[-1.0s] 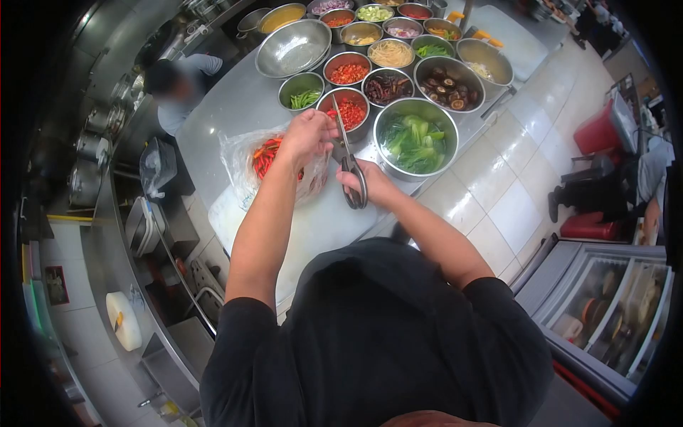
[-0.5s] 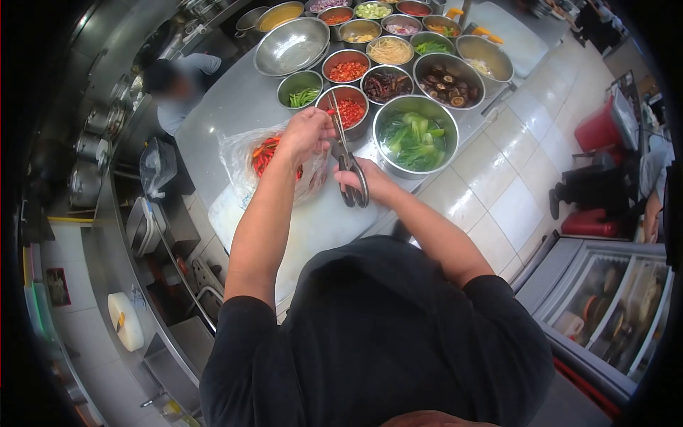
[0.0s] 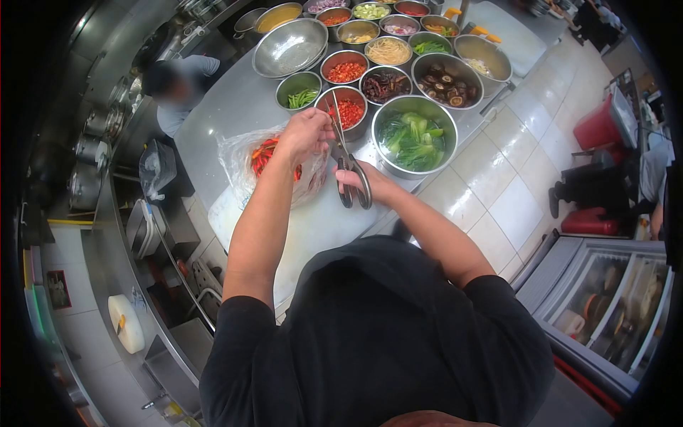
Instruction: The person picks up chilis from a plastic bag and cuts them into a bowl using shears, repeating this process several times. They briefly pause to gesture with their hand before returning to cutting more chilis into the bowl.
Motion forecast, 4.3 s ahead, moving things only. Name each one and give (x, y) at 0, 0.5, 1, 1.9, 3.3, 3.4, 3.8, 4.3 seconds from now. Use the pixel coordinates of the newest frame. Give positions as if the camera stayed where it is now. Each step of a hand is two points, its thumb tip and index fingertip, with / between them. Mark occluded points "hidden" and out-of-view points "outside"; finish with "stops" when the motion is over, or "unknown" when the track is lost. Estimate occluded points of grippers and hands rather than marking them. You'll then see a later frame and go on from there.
left hand: (328, 117)/(331, 120) (324, 114)/(326, 118) (200, 239)/(190, 236) (269, 154)/(268, 148) (265, 153)/(264, 150) (273, 169)/(269, 165) (275, 160)/(272, 161) (274, 180)/(268, 179)
right hand: (336, 177)/(338, 174) (339, 178)/(343, 176) (333, 183)/(338, 178) (335, 191)/(341, 180) stops

